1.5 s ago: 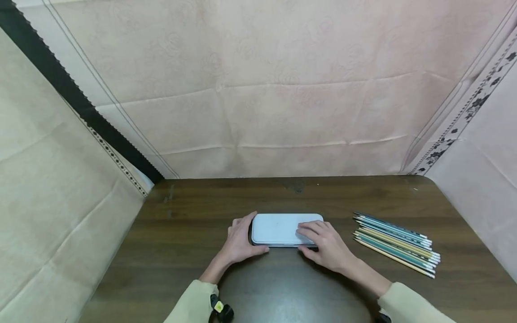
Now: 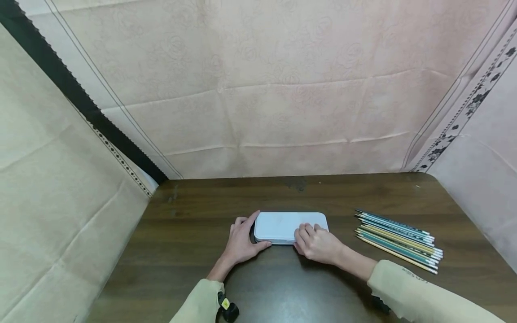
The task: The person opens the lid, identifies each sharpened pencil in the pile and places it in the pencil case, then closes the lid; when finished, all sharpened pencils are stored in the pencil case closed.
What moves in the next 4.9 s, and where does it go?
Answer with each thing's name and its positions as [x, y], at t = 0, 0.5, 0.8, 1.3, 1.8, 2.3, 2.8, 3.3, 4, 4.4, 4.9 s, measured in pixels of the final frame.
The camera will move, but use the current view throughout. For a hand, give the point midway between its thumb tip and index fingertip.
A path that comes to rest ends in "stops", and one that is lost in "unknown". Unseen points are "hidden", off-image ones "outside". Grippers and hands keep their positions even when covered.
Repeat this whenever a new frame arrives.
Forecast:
light blue pencil case lid: [291, 226] [290, 224] [290, 219] [290, 210] [290, 202] stops
right hand: [294, 236] [296, 234] [302, 228] [318, 209] [321, 194] [319, 190] [318, 189] [320, 192] [379, 241] [398, 257] [402, 262]

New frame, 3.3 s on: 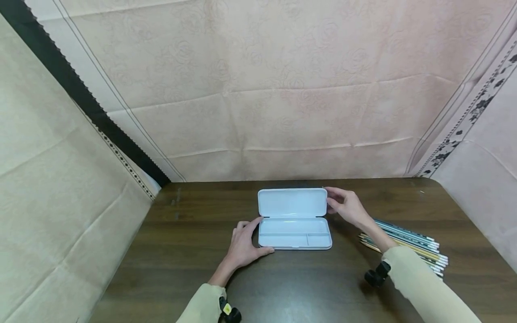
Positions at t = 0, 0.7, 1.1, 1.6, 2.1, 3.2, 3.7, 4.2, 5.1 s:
yellow pencil: [400, 260] [400, 260] [400, 260] [400, 260] [400, 261] [375, 248] [337, 235] [310, 230] [293, 230]
right hand: [324, 196] [383, 246] [403, 262] [407, 267] [406, 268] [379, 253] [344, 239] [318, 233] [300, 231]

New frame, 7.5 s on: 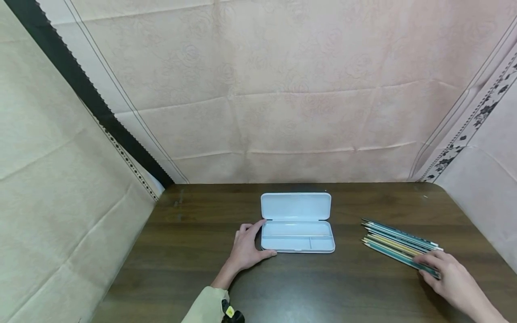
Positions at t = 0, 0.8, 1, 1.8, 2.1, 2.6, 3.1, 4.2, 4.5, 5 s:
light blue striped pencil: [403, 260] [403, 260] [403, 260] [404, 262] [404, 262] [400, 257] [374, 247] [317, 230] [307, 230] [298, 230]
right hand: [415, 268] [415, 271] [416, 271] [415, 272] [417, 273] [408, 265] [383, 252] [329, 235] [318, 232] [308, 232]

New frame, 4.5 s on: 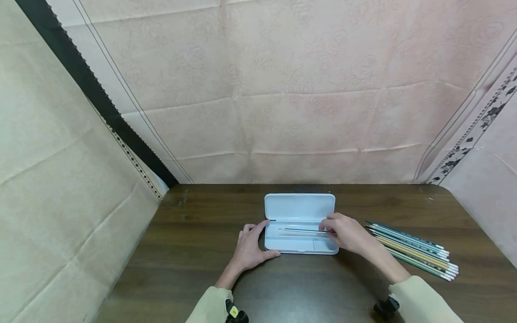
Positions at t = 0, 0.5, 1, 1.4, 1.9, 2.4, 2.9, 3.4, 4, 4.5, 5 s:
light blue striped pencil: [310, 231] [302, 231] stops
right hand: [322, 233] [312, 233] [310, 233] [312, 233] [349, 234] [391, 250] [410, 265] [419, 271] stops

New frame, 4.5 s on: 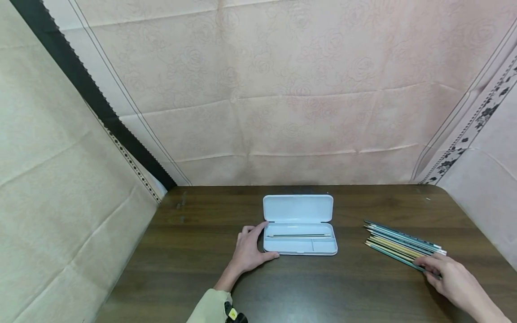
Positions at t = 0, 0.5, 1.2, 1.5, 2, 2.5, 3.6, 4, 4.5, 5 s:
teal green pencil: [406, 262] [403, 259] [378, 249] [362, 246] [338, 239] [317, 234] [299, 235] stops
right hand: [418, 271] [416, 269] [387, 254] [368, 250] [344, 242] [325, 236] [311, 235] [314, 235] [352, 234] [391, 246]

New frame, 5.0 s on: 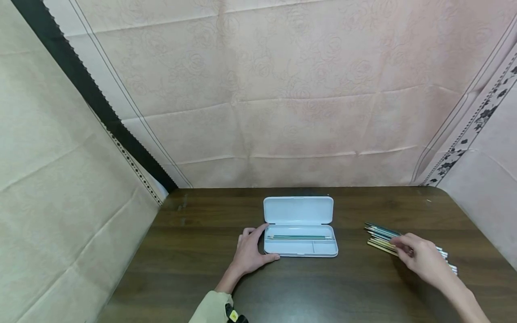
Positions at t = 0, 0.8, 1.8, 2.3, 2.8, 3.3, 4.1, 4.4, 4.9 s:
yellow pencil: [391, 246] [391, 246] [412, 255] [412, 254] [412, 253] [411, 253] [389, 247] [378, 244] [352, 241]
yellow pencil: [393, 253] [393, 253] [393, 253] [393, 253] [409, 272] stops
right hand: [391, 247] [422, 257] [429, 260] [430, 262] [427, 262] [426, 262] [401, 251] [390, 248] [364, 242]

